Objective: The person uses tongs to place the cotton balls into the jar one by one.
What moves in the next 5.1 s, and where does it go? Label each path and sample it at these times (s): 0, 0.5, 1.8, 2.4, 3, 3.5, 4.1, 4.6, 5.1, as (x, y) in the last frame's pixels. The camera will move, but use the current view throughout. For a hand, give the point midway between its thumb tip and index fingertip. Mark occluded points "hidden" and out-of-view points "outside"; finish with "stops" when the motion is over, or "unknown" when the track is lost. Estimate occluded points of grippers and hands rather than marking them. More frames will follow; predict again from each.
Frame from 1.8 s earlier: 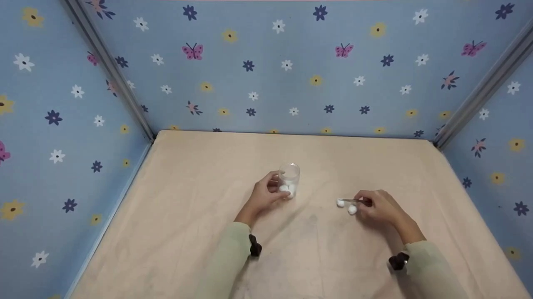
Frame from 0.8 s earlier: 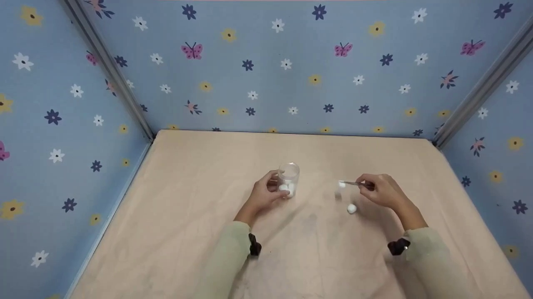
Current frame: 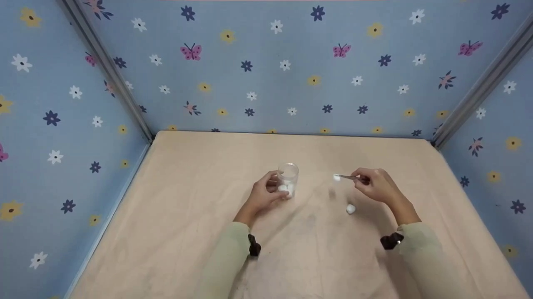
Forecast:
metal tweezers: (351, 177) (345, 172) (326, 165) (314, 162) (305, 163) (304, 165) (306, 165) (314, 167) (323, 171)
white cotton ball: (336, 178) (330, 172) (311, 165) (299, 163) (290, 164) (289, 166) hidden hidden hidden
right hand: (347, 176) (341, 171) (321, 163) (311, 161) (302, 162) (301, 163) (303, 164) (311, 166) (320, 169)

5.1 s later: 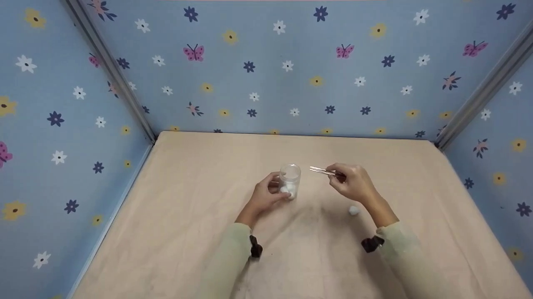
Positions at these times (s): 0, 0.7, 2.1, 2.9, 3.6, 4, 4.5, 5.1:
metal tweezers: (326, 172) (336, 180) (360, 197) (369, 204) (367, 211) (366, 210) stops
right hand: (323, 171) (335, 180) (358, 196) (366, 202) (363, 210) stops

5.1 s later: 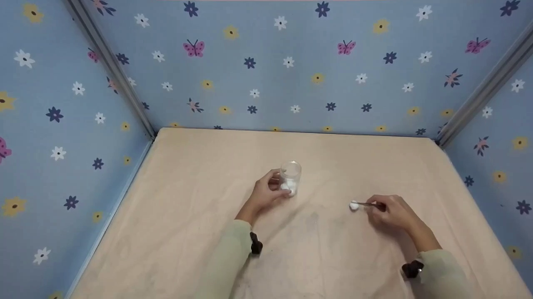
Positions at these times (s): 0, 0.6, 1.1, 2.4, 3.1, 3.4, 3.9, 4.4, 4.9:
metal tweezers: (367, 203) (369, 194) (367, 190) (353, 178) (344, 170) (339, 166) (331, 161) (318, 158) (309, 159)
white cotton ball: (354, 205) (355, 195) (352, 190) (339, 179) (330, 170) (326, 167) (317, 161) (304, 159) (295, 161)
right hand: (362, 204) (365, 193) (362, 189) (349, 177) (339, 169) (334, 165) (325, 160) (313, 157) (305, 158)

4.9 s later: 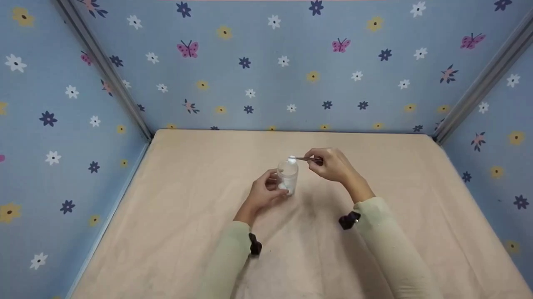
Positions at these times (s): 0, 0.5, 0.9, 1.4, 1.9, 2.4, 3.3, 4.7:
metal tweezers: (306, 159) (303, 160) (304, 161) (311, 159) (320, 160) (324, 161) (324, 166) (322, 180)
right hand: (302, 157) (299, 159) (300, 159) (307, 158) (316, 158) (318, 159) (319, 164) (315, 178)

